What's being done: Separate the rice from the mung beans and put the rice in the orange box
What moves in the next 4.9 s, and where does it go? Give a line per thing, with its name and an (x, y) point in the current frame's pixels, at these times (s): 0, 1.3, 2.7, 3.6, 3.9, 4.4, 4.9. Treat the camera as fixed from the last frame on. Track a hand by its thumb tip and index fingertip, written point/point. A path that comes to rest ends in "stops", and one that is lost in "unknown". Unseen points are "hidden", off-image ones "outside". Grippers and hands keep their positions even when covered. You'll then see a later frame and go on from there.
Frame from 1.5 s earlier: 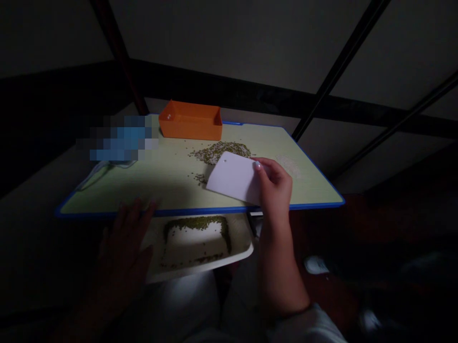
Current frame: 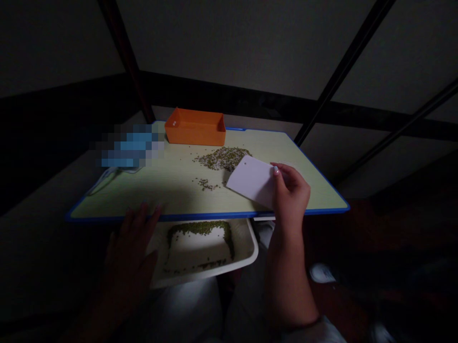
white plastic scraper: (253, 181) (257, 181) (247, 182) (240, 179) (238, 179) (243, 182) (238, 184)
right hand: (276, 171)/(271, 166) (278, 171)/(273, 168) (269, 172)/(263, 168) (260, 169)/(255, 165) (260, 170)/(255, 166) (263, 170)/(259, 166) (259, 172)/(253, 168)

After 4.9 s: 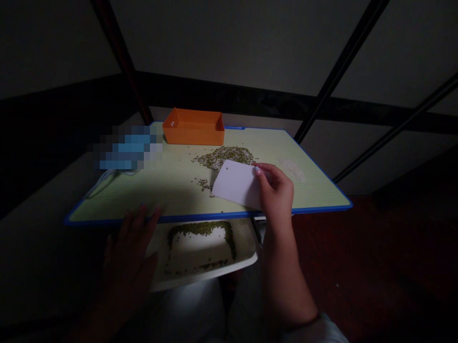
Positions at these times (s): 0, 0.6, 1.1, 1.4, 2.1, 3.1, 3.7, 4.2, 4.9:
white plastic scraper: (238, 184) (240, 184) (238, 184) (241, 185) (241, 187) (244, 188) (240, 187) (234, 183) (223, 192)
left hand: (149, 245)/(156, 213) (149, 246)/(156, 212) (149, 244)/(157, 212) (145, 248)/(153, 214) (142, 252)/(154, 215) (139, 250)/(153, 214) (141, 249)/(153, 213) (143, 246)/(152, 215) (147, 243)/(155, 212)
right hand: (258, 171)/(252, 167) (261, 171)/(255, 167) (259, 172)/(253, 167) (260, 171)/(255, 167) (260, 172)/(255, 168) (264, 173)/(257, 170) (258, 173)/(252, 170) (252, 170)/(246, 167) (239, 175)/(231, 172)

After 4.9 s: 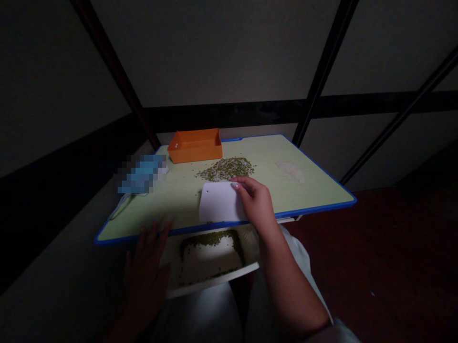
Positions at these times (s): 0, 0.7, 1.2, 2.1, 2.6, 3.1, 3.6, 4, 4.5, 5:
white plastic scraper: (223, 202) (233, 199) (251, 194) (257, 187) (243, 182) (243, 180) (243, 185) stops
left hand: (161, 255)/(167, 226) (156, 261)/(164, 228) (148, 266)/(161, 230) (156, 258)/(154, 230) (162, 263)/(156, 238) (154, 260)/(151, 234) (155, 253)/(149, 232) (159, 256)/(152, 233) (165, 256)/(151, 230) (165, 258)/(150, 232)
right hand: (235, 185)/(228, 183) (248, 182)/(246, 173) (269, 177)/(268, 189) (281, 181)/(281, 196) (257, 179)/(259, 187) (259, 175)/(259, 180) (259, 180)/(260, 187) stops

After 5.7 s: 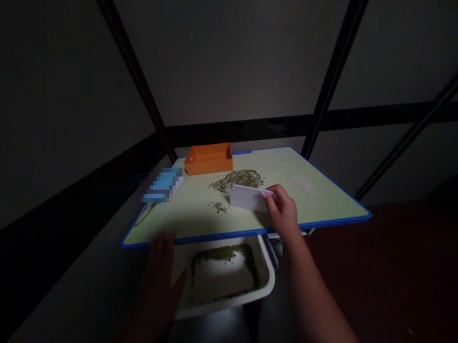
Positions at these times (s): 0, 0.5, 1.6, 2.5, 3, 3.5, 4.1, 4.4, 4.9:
right hand: (264, 194)/(265, 198) (262, 193)/(261, 196) (260, 193)/(256, 193) (265, 192)/(259, 194) (263, 194)/(258, 194) stops

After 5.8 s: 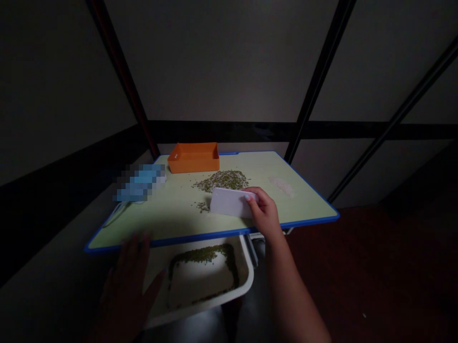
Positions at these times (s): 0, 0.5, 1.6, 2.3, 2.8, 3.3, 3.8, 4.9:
white plastic scraper: (231, 202) (233, 200) (227, 202) (230, 199) (232, 198) (229, 200) (227, 203) (221, 202)
right hand: (245, 196)/(239, 194) (252, 191)/(249, 192) (240, 196)/(236, 192) (242, 194)/(237, 190) (246, 193)/(242, 191) (242, 195)/(240, 195) (239, 198)/(236, 197) (232, 200)/(232, 197)

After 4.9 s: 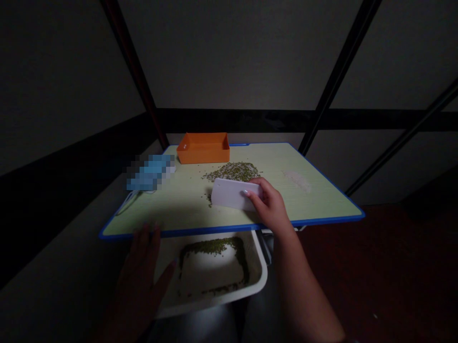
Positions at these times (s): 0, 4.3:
white plastic scraper: (234, 194) (285, 173)
right hand: (247, 192)/(246, 189) (291, 189)/(284, 178)

